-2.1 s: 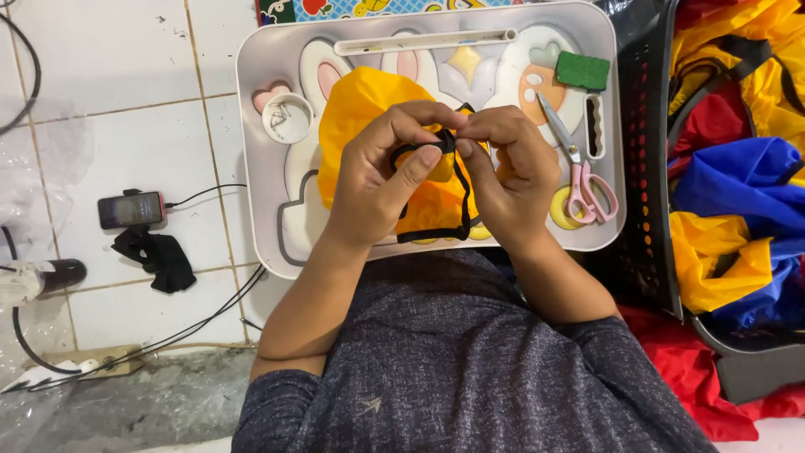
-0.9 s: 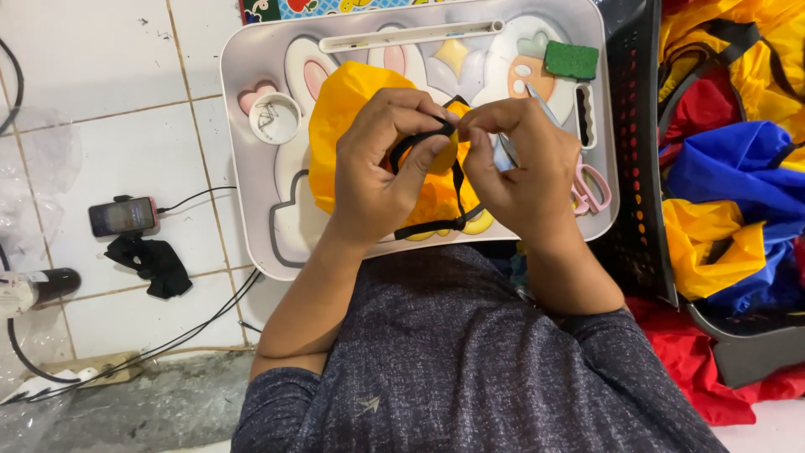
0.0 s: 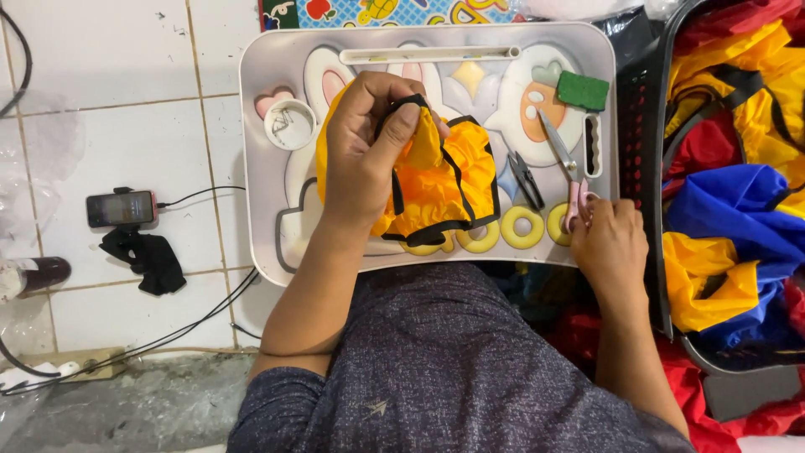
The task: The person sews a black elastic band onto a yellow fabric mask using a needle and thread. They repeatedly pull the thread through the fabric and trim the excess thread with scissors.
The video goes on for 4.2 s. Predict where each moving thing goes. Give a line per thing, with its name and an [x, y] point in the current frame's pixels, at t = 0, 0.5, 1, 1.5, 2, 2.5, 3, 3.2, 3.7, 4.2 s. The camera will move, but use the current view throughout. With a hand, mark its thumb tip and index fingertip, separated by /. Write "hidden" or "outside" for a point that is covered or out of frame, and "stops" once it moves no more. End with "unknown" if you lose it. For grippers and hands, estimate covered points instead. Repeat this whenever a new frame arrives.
yellow fabric mask with black elastic trim: [415, 166] [406, 167] [402, 158] [391, 161] [389, 166] [398, 170] [401, 170] [398, 167] [398, 169] [408, 169]
pink-handled scissors: [574, 176] [558, 181] [514, 176] [499, 178] [498, 173] [497, 181] [535, 171] [569, 162] [572, 182] [586, 188]
left hand: [418, 113]/[414, 101] [421, 116]/[416, 105] [442, 129]/[438, 117] [441, 140]/[441, 121] [440, 143]/[437, 129] [439, 141]/[438, 125] [438, 145]/[436, 133] [420, 143]/[425, 130] [436, 165]/[441, 149] [456, 170]/[473, 168]
right hand: [582, 223]/[591, 209] [571, 242]/[561, 222] [486, 249]/[533, 198] [491, 235]/[522, 199] [494, 226]/[520, 201] [490, 243]/[517, 204] [515, 229]/[540, 193] [575, 215]/[590, 190] [580, 217]/[591, 218] [541, 193]/[564, 167]

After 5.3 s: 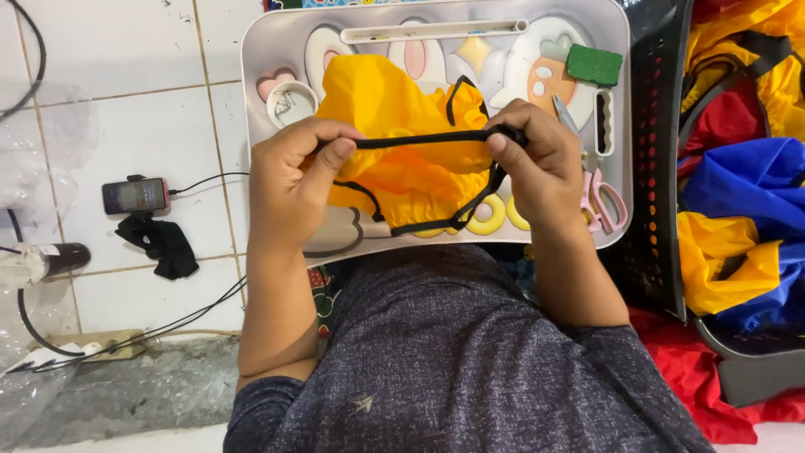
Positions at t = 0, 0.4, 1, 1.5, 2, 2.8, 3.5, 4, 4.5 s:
yellow fabric mask with black elastic trim: [409, 146] [406, 167] [412, 164] [404, 130] [417, 150] [413, 150] [417, 149] [408, 108] [409, 117]
left hand: [352, 135]/[364, 140] [318, 126]/[336, 140] [426, 138]/[432, 141] [337, 118]/[350, 139] [341, 116]/[357, 145] [414, 125]/[431, 128] [340, 118]/[348, 144] [321, 118]/[334, 141] [355, 134]/[365, 163]
right hand: [490, 134]/[481, 136] [517, 118]/[513, 123] [463, 136]/[454, 139] [549, 127]/[539, 131] [531, 136]/[523, 143] [448, 137]/[460, 103] [522, 122]/[512, 134] [531, 119]/[530, 129] [510, 132]/[505, 126]

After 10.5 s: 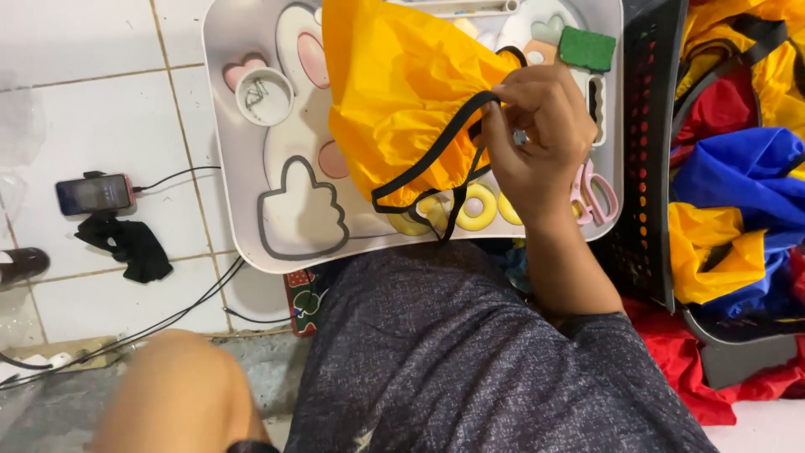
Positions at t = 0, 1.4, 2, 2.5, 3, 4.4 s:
yellow fabric mask with black elastic trim: [413, 107] [414, 99] [405, 96] [398, 94] [387, 101] [398, 101]
right hand: [488, 101]/[500, 101] [541, 122]/[527, 133] [513, 126]/[501, 132] [494, 118]/[493, 125] [534, 131]/[527, 140] [523, 143]/[524, 147]

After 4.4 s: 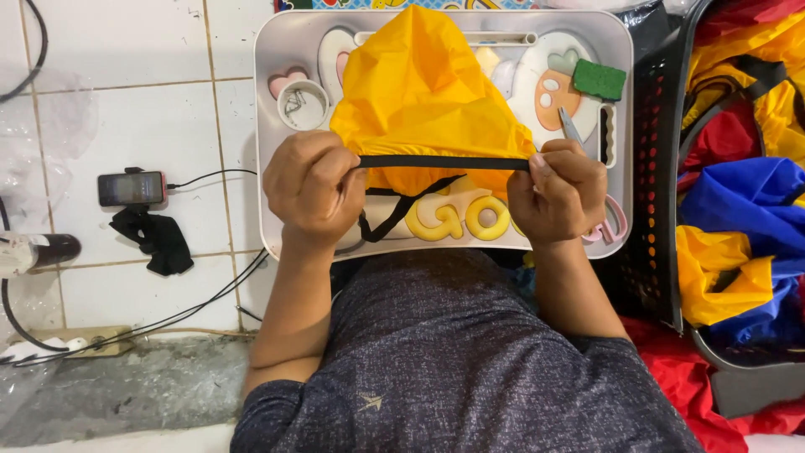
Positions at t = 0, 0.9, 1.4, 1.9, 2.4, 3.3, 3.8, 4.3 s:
yellow fabric mask with black elastic trim: [425, 111] [416, 142] [411, 137] [418, 123] [441, 118] [435, 130] [433, 136] [432, 139]
left hand: [335, 149]/[358, 160] [328, 135]/[334, 177] [367, 127]/[384, 143] [430, 167]/[435, 139] [408, 156]/[409, 153] [417, 162]/[432, 160] [400, 153]/[399, 164] [420, 157]/[426, 163]
right hand: [534, 156]/[535, 159] [566, 123]/[552, 134] [488, 133]/[487, 125] [474, 141]/[475, 138] [521, 137]/[514, 130] [470, 140]/[472, 137] [492, 164]/[496, 167] [498, 159]/[499, 162]

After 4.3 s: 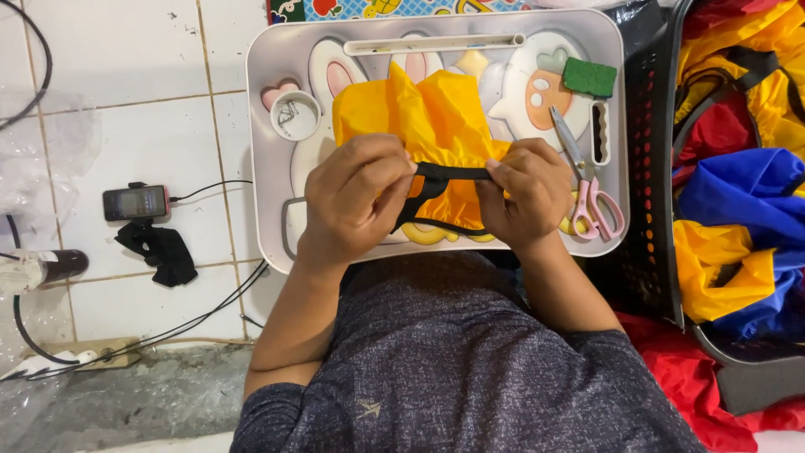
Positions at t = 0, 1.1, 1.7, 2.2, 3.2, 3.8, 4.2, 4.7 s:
yellow fabric mask with black elastic trim: [419, 145] [430, 147] [429, 151] [437, 157] [446, 165] [434, 166] [429, 162] [427, 160]
pink-handled scissors: [585, 177] [585, 177] [585, 177] [585, 177] [590, 172] [590, 153] [492, 192] [480, 189]
left hand: [407, 164]/[413, 169] [443, 171]/[445, 164] [438, 157]/[441, 166] [426, 150]/[427, 155] [428, 150]/[421, 140] [420, 153]/[416, 149] [420, 157]/[423, 158] [416, 165]/[418, 161]
right hand: [487, 162]/[488, 165] [464, 168]/[462, 163] [455, 164]/[446, 170] [476, 167]/[471, 156] [590, 210]/[612, 212] [575, 227]/[579, 192] [483, 262]/[504, 204] [488, 232]/[500, 206]

